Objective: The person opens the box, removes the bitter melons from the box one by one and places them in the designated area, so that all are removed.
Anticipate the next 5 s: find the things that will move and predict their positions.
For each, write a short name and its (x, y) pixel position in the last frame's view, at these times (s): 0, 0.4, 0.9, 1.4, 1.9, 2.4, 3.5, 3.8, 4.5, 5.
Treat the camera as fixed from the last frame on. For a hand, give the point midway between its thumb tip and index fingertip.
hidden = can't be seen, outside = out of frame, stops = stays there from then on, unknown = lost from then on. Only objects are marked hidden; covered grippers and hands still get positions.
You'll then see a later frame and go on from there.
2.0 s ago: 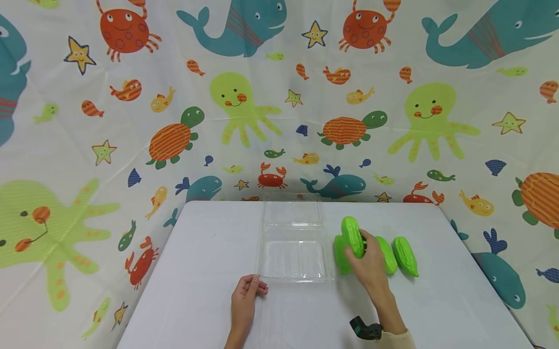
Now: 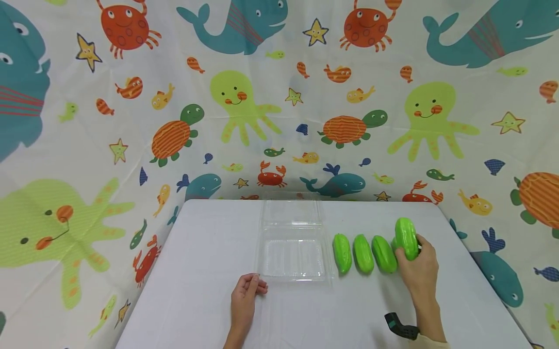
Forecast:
green bitter melon: (406, 238) (417, 242) (428, 248) (430, 251) (431, 255) (428, 257) (426, 252) (426, 250) stops
right hand: (408, 244) (419, 249) (430, 254) (435, 258) (436, 262) (434, 264) (433, 259) (432, 256) (430, 255) (432, 250)

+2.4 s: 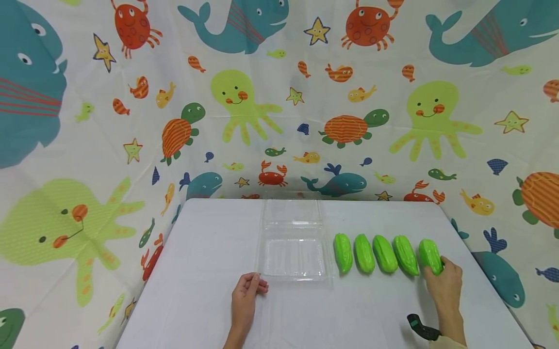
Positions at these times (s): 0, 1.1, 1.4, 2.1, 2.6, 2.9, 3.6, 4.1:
left hand: (252, 276) (257, 273) (257, 273) (257, 273) (256, 273) (252, 274) (240, 272) unknown
right hand: (435, 265) (435, 259) (433, 257) (432, 255) (434, 250) (435, 248) (422, 244) unknown

